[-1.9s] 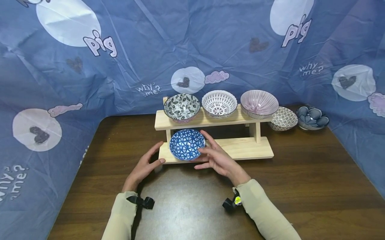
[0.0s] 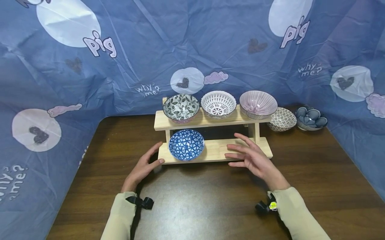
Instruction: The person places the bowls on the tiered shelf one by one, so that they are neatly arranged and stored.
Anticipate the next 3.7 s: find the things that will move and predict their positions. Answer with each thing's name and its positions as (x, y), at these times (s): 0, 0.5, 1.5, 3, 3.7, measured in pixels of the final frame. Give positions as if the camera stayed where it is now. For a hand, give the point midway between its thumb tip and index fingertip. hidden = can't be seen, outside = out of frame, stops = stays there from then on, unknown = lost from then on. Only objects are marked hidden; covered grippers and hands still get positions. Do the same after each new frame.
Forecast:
right hand: (232, 139) (246, 138) (287, 136) unknown

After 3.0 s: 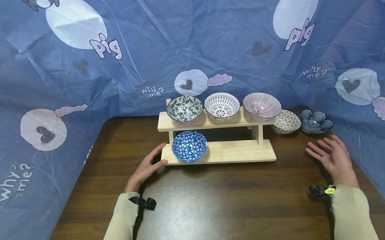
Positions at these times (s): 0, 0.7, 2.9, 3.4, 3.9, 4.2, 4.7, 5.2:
dark blue petal-pattern bowl: (315, 122) (315, 122) hidden (315, 122) (318, 123) (320, 124) (324, 128) (327, 130)

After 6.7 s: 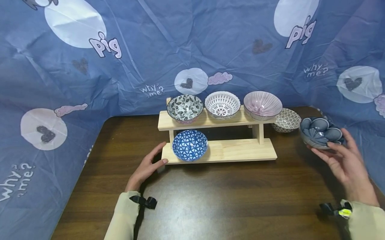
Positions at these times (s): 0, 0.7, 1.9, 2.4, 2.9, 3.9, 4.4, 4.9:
dark blue petal-pattern bowl: (321, 134) (311, 136) (288, 141) (279, 140) (270, 140) (251, 141) (243, 143) (236, 143)
right hand: (326, 135) (317, 137) (296, 140) (286, 139) (277, 138) (259, 138) (250, 139) (243, 139)

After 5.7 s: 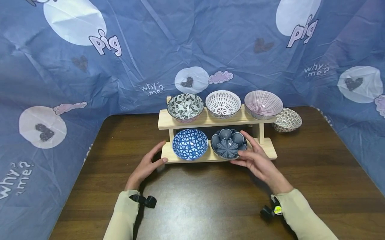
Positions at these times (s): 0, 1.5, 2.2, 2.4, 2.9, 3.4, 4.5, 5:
right hand: (236, 140) (236, 139) (245, 141) (248, 141) (258, 140) (269, 142) (294, 142) (294, 137)

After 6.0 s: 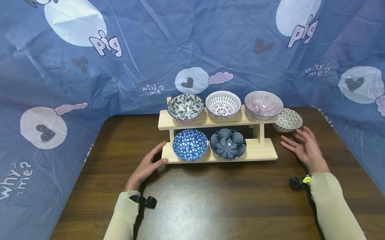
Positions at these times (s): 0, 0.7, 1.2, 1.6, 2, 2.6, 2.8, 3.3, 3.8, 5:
white bowl with brown lattice pattern: (288, 120) (288, 120) (287, 120) (288, 119) (289, 119) (294, 119) (295, 120) (301, 123) (305, 126) (300, 137)
right hand: (293, 127) (288, 122) (289, 121) (290, 121) (291, 121) (297, 121) (299, 121) (304, 125) (309, 127) (308, 139)

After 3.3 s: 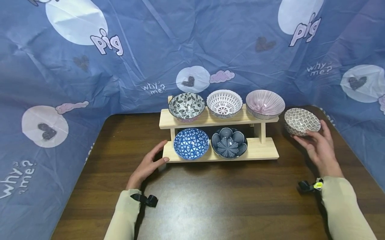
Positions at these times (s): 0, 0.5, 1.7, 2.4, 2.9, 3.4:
white bowl with brown lattice pattern: (303, 122) (307, 125) (302, 136) (288, 142) (277, 143) (271, 144)
right hand: (306, 124) (311, 126) (310, 139) (295, 142) (284, 142) (278, 143)

